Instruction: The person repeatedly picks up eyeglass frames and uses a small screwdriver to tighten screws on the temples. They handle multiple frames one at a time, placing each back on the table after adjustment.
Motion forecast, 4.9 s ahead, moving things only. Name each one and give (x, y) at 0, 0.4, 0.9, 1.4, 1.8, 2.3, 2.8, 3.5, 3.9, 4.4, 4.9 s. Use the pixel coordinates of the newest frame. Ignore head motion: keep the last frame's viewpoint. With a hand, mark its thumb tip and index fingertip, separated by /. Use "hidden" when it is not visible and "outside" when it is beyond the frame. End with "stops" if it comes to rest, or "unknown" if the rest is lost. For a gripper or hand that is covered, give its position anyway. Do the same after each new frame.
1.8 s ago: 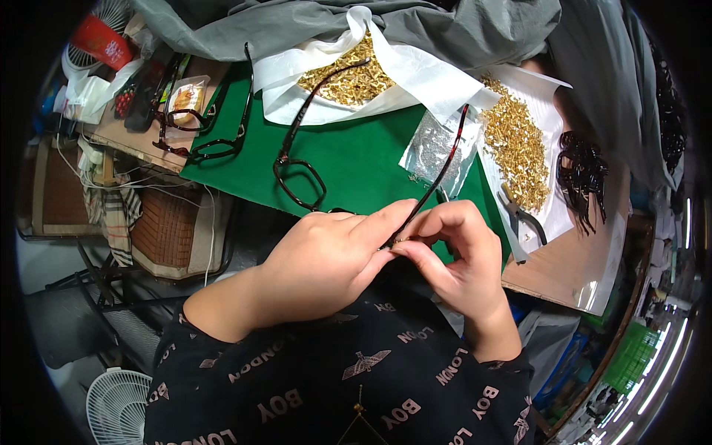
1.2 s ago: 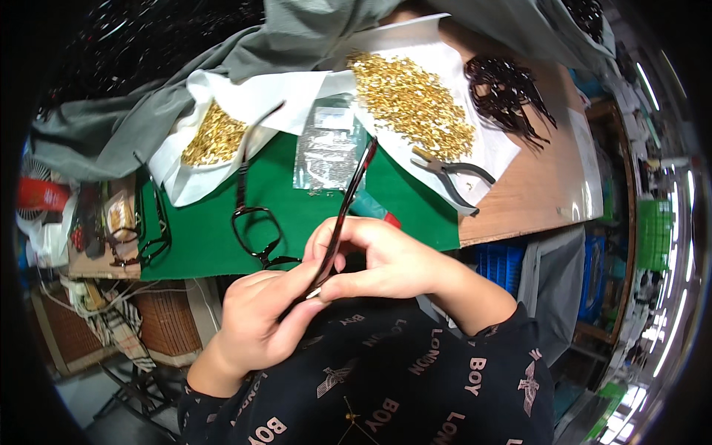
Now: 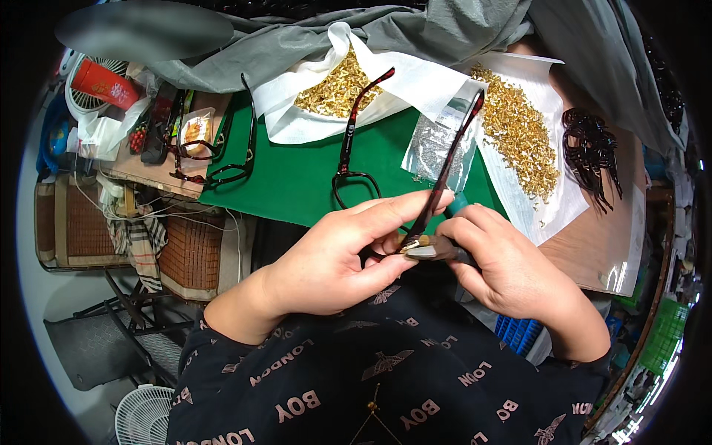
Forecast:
dark red tortoiseshell eyeglass frame: (376, 206) (376, 211) (329, 200) (285, 190) (322, 191) (350, 197) (349, 196) (359, 211) (353, 200) (359, 199) (383, 225)
black-handled pliers: (439, 249) (425, 259) (529, 166) (541, 161) (539, 173) (555, 186) (477, 202) (460, 209) (464, 210) (447, 242) (443, 247)
left hand: (395, 263)/(433, 195) (400, 271)/(430, 200) (245, 156)/(281, 128) (379, 207)/(369, 148) (386, 230)/(393, 197) (409, 245)/(426, 196) (413, 249)/(434, 194) (418, 275)/(434, 214) (406, 253)/(431, 200) (407, 254)/(427, 197) (394, 244)/(420, 191)
right hand: (456, 266)/(445, 238) (442, 269)/(445, 249) (522, 178)/(528, 175) (528, 171)/(530, 172) (517, 180)/(519, 176) (517, 194)/(518, 190) (424, 236)/(436, 220) (414, 263)/(418, 232) (437, 237)/(426, 227) (446, 259)/(445, 233) (442, 259)/(452, 240)

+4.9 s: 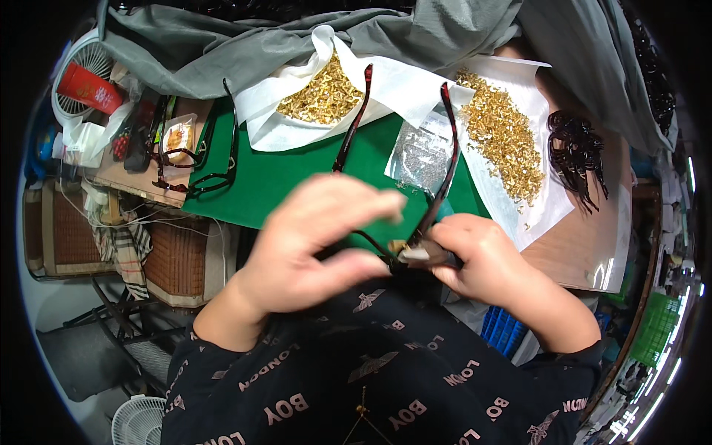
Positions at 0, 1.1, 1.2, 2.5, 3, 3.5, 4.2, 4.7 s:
dark red tortoiseshell eyeglass frame: (367, 234) (347, 262) (347, 264) (322, 238) (336, 256) (323, 248) (327, 249) (281, 197)
black-handled pliers: (428, 255) (513, 201) stops
teal and red electric screwdriver: (442, 209) (434, 217) (434, 214) (419, 215) (374, 221) (354, 220) (373, 241) (430, 212)
left hand: (378, 255)/(404, 201) (252, 236)/(284, 249) (252, 237)/(284, 250) (247, 201)/(278, 197) (297, 198)/(333, 179) (297, 197)/(331, 182) (285, 188)/(321, 174) (367, 230)/(358, 195)
right hand: (427, 266)/(437, 247) (425, 224)/(429, 195) (424, 221)/(429, 193) (414, 219)/(407, 193) (366, 243)/(348, 208) (344, 239)/(336, 214) (384, 264)/(376, 229) (428, 222)/(435, 202)

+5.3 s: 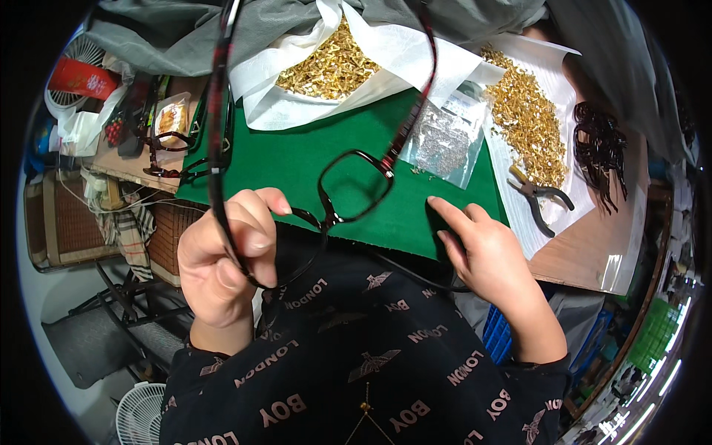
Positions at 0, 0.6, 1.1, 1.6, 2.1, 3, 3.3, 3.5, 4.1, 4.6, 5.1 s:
dark red tortoiseshell eyeglass frame: (328, 220) (319, 255) (353, 228) (331, 237) (333, 235) (203, 169) (202, 138) (211, 151) (203, 145) hidden hidden
teal and red electric screwdriver: (451, 231) (447, 226) (501, 216) (381, 223) (369, 219) (387, 274) (403, 257) (392, 246) (355, 246) hidden hidden
clear snack packet: (171, 120) (171, 120) (171, 120) (171, 120) (171, 120) (171, 120) (171, 120) (171, 120) (171, 120) (196, 113) (80, 105)
bunch of dark eyeglass frames: (187, 150) (187, 150) (187, 150) (187, 150) (187, 150) (187, 150) (187, 150) (187, 150) (187, 150) (176, 99) (170, 132)
left hand: (226, 279)/(265, 244) (199, 228)/(233, 191) (280, 195)/(320, 155) (305, 192)/(344, 166) (308, 188)/(344, 170) (231, 205)/(233, 192) (225, 175)/(229, 165) (238, 190)/(241, 179) (196, 173)/(167, 103) (177, 135)/(166, 116) (87, 104)/(76, 98)
right hand: (446, 236)/(438, 203) (451, 226)/(438, 192) (479, 225)/(470, 180) (366, 236)/(342, 203) (364, 233)/(351, 208) (419, 229)/(404, 193) (422, 225)/(412, 191) (416, 222)/(405, 189) (382, 204)/(371, 154) (192, 113)/(199, 98) (189, 138)/(205, 115)

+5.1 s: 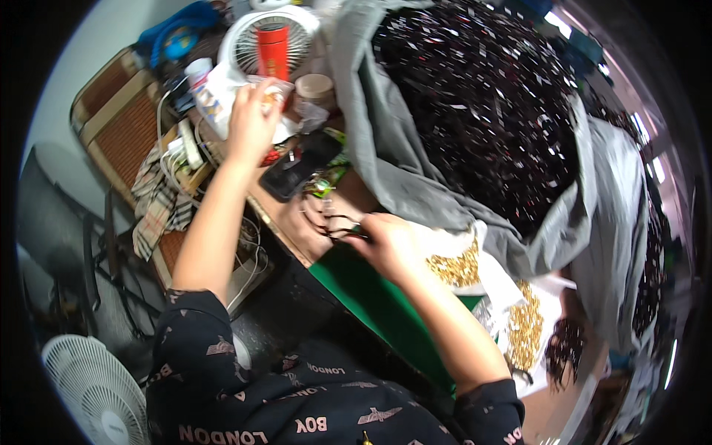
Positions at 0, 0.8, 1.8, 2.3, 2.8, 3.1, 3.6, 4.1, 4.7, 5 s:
dark red tortoiseshell eyeglass frame: hidden (580, 193) (429, 313) (419, 316) (412, 314) (425, 324) (424, 338) (432, 325) (442, 325) (451, 337)
black-handled pliers: (518, 373) (518, 373) (518, 373) (518, 373) (518, 373) (518, 373) (518, 373) (518, 373) (537, 375) (481, 375)
clear snack packet: (269, 96) (283, 123) (283, 123) (283, 123) (283, 123) (283, 123) (283, 123) hidden hidden hidden
bunch of dark eyeglass frames: (336, 220) (354, 226) stops
left hand: (276, 105)/(273, 86) (575, 148)/(572, 153) (415, 335)/(423, 284) (427, 344)/(440, 309) (426, 346)/(441, 309) (446, 359)/(463, 326) (448, 368)/(466, 337) (441, 355)/(457, 335) (449, 359)/(470, 334) (451, 376)/(477, 348)
right hand: (347, 238)/(367, 233) (453, 314)/(457, 298) (464, 262)/(464, 261) (449, 285)/(457, 275) (470, 299)/(469, 294) (461, 353)/(462, 344) (459, 362)/(471, 359) (490, 358)/(500, 353) (520, 378)/(533, 369) (474, 389)/(478, 369)

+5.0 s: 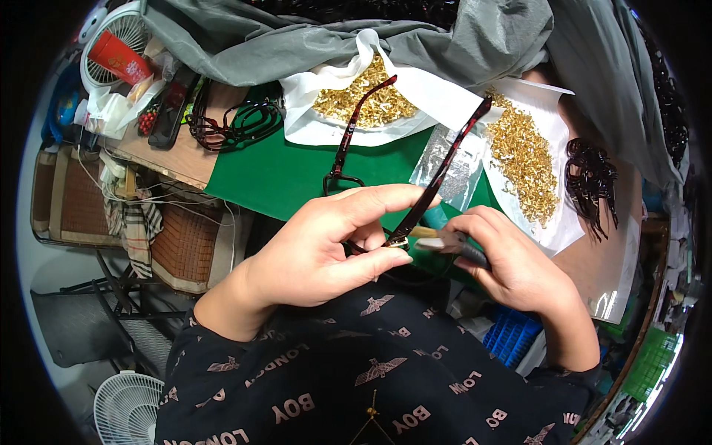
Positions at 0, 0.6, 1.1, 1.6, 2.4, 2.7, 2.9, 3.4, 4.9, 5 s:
dark red tortoiseshell eyeglass frame: (362, 195) (348, 203) (370, 218) (325, 221) (365, 215) (376, 215) (364, 216) (349, 212) (365, 209) (368, 208)
black-handled pliers: (451, 243) (424, 257) (427, 269) (526, 187) (475, 245) (456, 251) (472, 229) (459, 221) (430, 258) (431, 262)
left hand: (391, 258)/(418, 200) (391, 274)/(426, 206) (401, 289)/(436, 226) (257, 153)/(286, 138) (403, 267)/(414, 244) (397, 263)/(403, 245) (405, 261)/(409, 243) (407, 256)/(420, 206) (403, 266)/(429, 216) (403, 267)/(431, 217)
right hand: (464, 266)/(455, 233) (445, 279)/(434, 243) (430, 291)/(442, 265) (513, 205)/(521, 202) (433, 262)/(437, 251) (408, 265)/(414, 259) (419, 252)/(424, 245) (415, 239)/(423, 236) (423, 278)/(432, 258) (426, 279)/(433, 258)

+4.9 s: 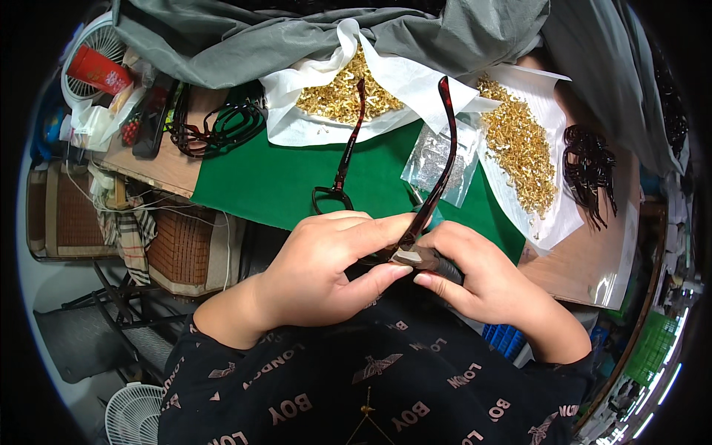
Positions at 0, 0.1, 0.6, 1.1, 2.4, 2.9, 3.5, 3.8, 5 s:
dark red tortoiseshell eyeglass frame: (354, 214) (357, 213) (370, 302) (338, 270) (357, 252) (334, 236) (346, 254) (340, 249) (296, 204)
black-handled pliers: (425, 259) (426, 262) (475, 317) (516, 193) stops
teal and red electric screwdriver: (431, 216) (431, 216) (431, 216) (431, 216) (441, 234) (440, 230) (395, 227) (387, 222) (436, 217)
left hand: (396, 271)/(422, 218) (397, 271)/(424, 219) (299, 177)/(342, 175) (224, 241)/(286, 234) (278, 187)/(311, 199) (267, 178)/(297, 183) (328, 191)/(364, 178) (327, 190)/(360, 177) (375, 221)/(373, 193)
right hand: (418, 280)/(427, 259) (422, 280)/(428, 259) (463, 308)/(462, 292) (464, 215)/(478, 181) (439, 239)/(430, 206) (444, 236)/(433, 205) (394, 250)/(371, 207) (371, 240)/(359, 207) (433, 225)/(437, 199)

